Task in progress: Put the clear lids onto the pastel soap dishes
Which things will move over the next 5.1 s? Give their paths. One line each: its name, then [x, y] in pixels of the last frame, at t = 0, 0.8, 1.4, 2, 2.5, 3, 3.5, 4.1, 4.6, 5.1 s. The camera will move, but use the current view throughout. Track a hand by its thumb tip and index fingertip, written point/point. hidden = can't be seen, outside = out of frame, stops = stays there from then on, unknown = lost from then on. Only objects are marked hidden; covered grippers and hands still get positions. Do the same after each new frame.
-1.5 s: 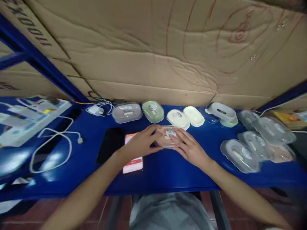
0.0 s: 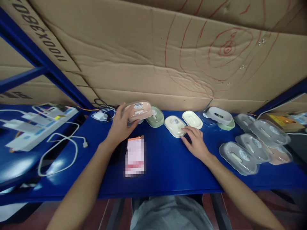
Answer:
lavender soap dish: [219, 116] [219, 116] [219, 116] [220, 115] [178, 132] [169, 138] [168, 142] [164, 137] [166, 139] [179, 128]
clear lid with sticker: [175, 123] [176, 126] [175, 124] [175, 124] [175, 124] [175, 124] [175, 124] [177, 126] [166, 136] [180, 124]
cream soap dish tray: [176, 127] [178, 130] [177, 131] [173, 145] [166, 144] [168, 148] hidden hidden hidden hidden
left hand: [139, 120]/[134, 106] [161, 149]/[168, 142] [171, 147]/[178, 139] [162, 150]/[167, 144] [162, 149]/[166, 138] [159, 150]/[162, 139] [160, 151]/[163, 140] [159, 145]/[161, 127] [161, 150]/[165, 129] [160, 145]/[167, 131]
right hand: [183, 137]/[181, 129] [180, 139]/[181, 129] [193, 127]/[191, 120] [213, 119]/[215, 114] [179, 146]/[172, 139] [173, 150]/[170, 142] [178, 143]/[172, 134] [185, 135]/[183, 127] [175, 148]/[171, 141] [182, 137]/[182, 128]

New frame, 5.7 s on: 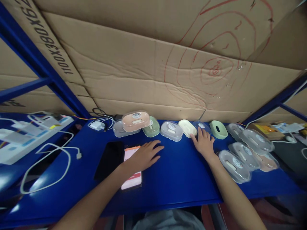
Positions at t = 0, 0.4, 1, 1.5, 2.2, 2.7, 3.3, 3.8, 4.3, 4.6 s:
green soap dish: [218, 130] [219, 129] [215, 130] [206, 121] [163, 139] [170, 144] [169, 148] [169, 151] stops
cream soap dish tray: [188, 128] [188, 128] [188, 128] [188, 128] [184, 127] [189, 146] [178, 160] [184, 149] [172, 156] [172, 156]
left hand: [159, 155]/[164, 148] [159, 155]/[164, 151] [159, 155]/[163, 150] [161, 154]/[168, 142] [152, 149]/[161, 145] [162, 155]/[169, 146] [163, 158]/[168, 151] [161, 158]/[166, 154] [163, 158]/[166, 156] [163, 161]/[166, 156]
right hand: [193, 133]/[199, 127] [210, 133]/[212, 126] [211, 133]/[211, 127] [211, 130]/[208, 125] [183, 138]/[179, 132] [182, 144]/[186, 148] [176, 156]/[171, 158] [186, 142]/[184, 139] [180, 147]/[177, 137] [175, 160]/[170, 145]

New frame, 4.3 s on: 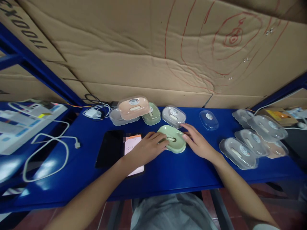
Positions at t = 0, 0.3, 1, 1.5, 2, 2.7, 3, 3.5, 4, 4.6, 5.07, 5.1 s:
green soap dish: [172, 139] [172, 140] [172, 135] [169, 137] [169, 138] [169, 137] [168, 138] [168, 137] [168, 136] [179, 130] [182, 126] [182, 126]
clear lid with sticker: [209, 119] [209, 119] [209, 119] [209, 119] [208, 118] [170, 134] [169, 134] [169, 134] [169, 133] [179, 127] [182, 124] [182, 124]
left hand: [165, 146]/[168, 145] [165, 149]/[168, 145] [163, 144]/[168, 141] [161, 146]/[166, 144] [161, 145]/[165, 140] [162, 145]/[161, 119] [162, 147]/[165, 126] [163, 145]/[165, 127] [163, 144]/[165, 126] [162, 143]/[166, 128] [148, 122]/[150, 116] [147, 122]/[149, 115]
right hand: [183, 136]/[180, 125] [178, 149]/[173, 134] [175, 148]/[172, 132] [174, 150]/[168, 139] [199, 125]/[208, 116] [177, 148]/[172, 134] [174, 148]/[169, 135] [175, 147]/[168, 134] [175, 146]/[169, 132] [182, 137]/[181, 126] [185, 137]/[179, 136] [186, 137]/[180, 136]

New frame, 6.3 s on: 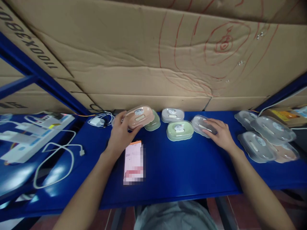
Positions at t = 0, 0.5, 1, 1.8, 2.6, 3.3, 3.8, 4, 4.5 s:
pink soap dish: [139, 118] [150, 123] [148, 121] [149, 122] [152, 124] [153, 125] [156, 128] [161, 133] [164, 138]
clear lid with sticker: [139, 114] [152, 119] [149, 118] [149, 119] [152, 121] [153, 121] [157, 124] [162, 128] [165, 133]
green soap dish: [180, 132] [180, 132] [180, 132] [180, 132] [178, 136] [178, 133] [193, 124] [194, 129] [194, 129]
clear lid with sticker: [179, 128] [179, 128] [179, 128] [180, 128] [184, 123] stops
lavender soap dish: [204, 127] [204, 129] [206, 121] [200, 114] stops
clear lid with sticker: [205, 123] [214, 121] stops
cream soap dish tray: hidden hidden [199, 136] hidden [214, 138] stops
left hand: [140, 125]/[134, 114] [151, 132]/[148, 120] [148, 130]/[145, 118] [148, 130]/[145, 119] [151, 133]/[148, 120] [151, 134]/[150, 121] [154, 136]/[153, 124] [157, 141]/[159, 128] [162, 147]/[161, 129]
right hand: [203, 130]/[204, 122] [199, 134]/[198, 127] [203, 130]/[199, 125] [184, 134]/[181, 129] [179, 144]/[175, 139] [184, 139]/[179, 134] [193, 130]/[188, 123] [178, 143]/[174, 130] [176, 144]/[173, 136]

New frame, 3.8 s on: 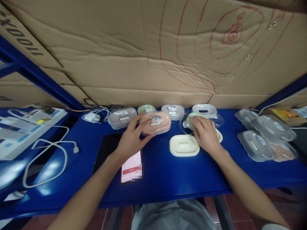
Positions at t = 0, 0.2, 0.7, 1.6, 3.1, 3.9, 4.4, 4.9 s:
pink soap dish: [155, 125] [160, 129] [164, 136] [166, 137] [168, 140] [162, 150] stops
clear lid with sticker: [156, 121] [162, 126] [166, 131] [147, 138] stops
cream soap dish tray: hidden hidden hidden hidden [162, 153] [158, 162] stops
left hand: [153, 133]/[152, 120] [157, 138]/[158, 125] [161, 145]/[161, 126] [160, 147]/[164, 129] [163, 152]/[164, 127] [156, 139]/[159, 130] [156, 139]/[160, 131] [145, 128]/[152, 122]
right hand: [194, 127]/[189, 120] [178, 140]/[174, 127] [176, 142]/[172, 133] [172, 146]/[166, 140] [178, 143]/[174, 140] [183, 109]/[178, 103] [178, 122]/[168, 115] [173, 115]/[169, 113]

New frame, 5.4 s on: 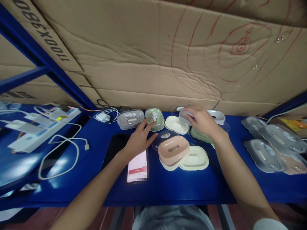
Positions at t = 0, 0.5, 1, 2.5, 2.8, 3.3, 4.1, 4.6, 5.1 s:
clear lid with sticker: [154, 116] [154, 115] [159, 112] hidden [173, 114] [173, 114] hidden hidden hidden
cream soap dish tray: hidden hidden [155, 127] [150, 123] [152, 123] [150, 122] [151, 128] hidden hidden
gray soap dish: [131, 119] [131, 119] [131, 119] [131, 119] [132, 119] [131, 119] [142, 116] [148, 127] [150, 126]
clear lid with sticker: [131, 116] [131, 116] [131, 116] [131, 116] [131, 115] [132, 114] [142, 110] stops
left hand: [156, 133]/[156, 123] [149, 132]/[149, 118] [150, 124]/[145, 117] [145, 124]/[144, 122] [131, 127]/[128, 112] [136, 124]/[129, 114] [143, 118]/[134, 112] [135, 114]/[137, 114] [134, 114]/[137, 112]
right hand: [185, 115]/[181, 111] [153, 127]/[155, 113] [158, 116]/[163, 112] [156, 137]/[149, 126] [161, 131]/[157, 124] [159, 132]/[157, 126] [153, 124]/[149, 112] [156, 134]/[150, 130] [151, 133]/[152, 131]

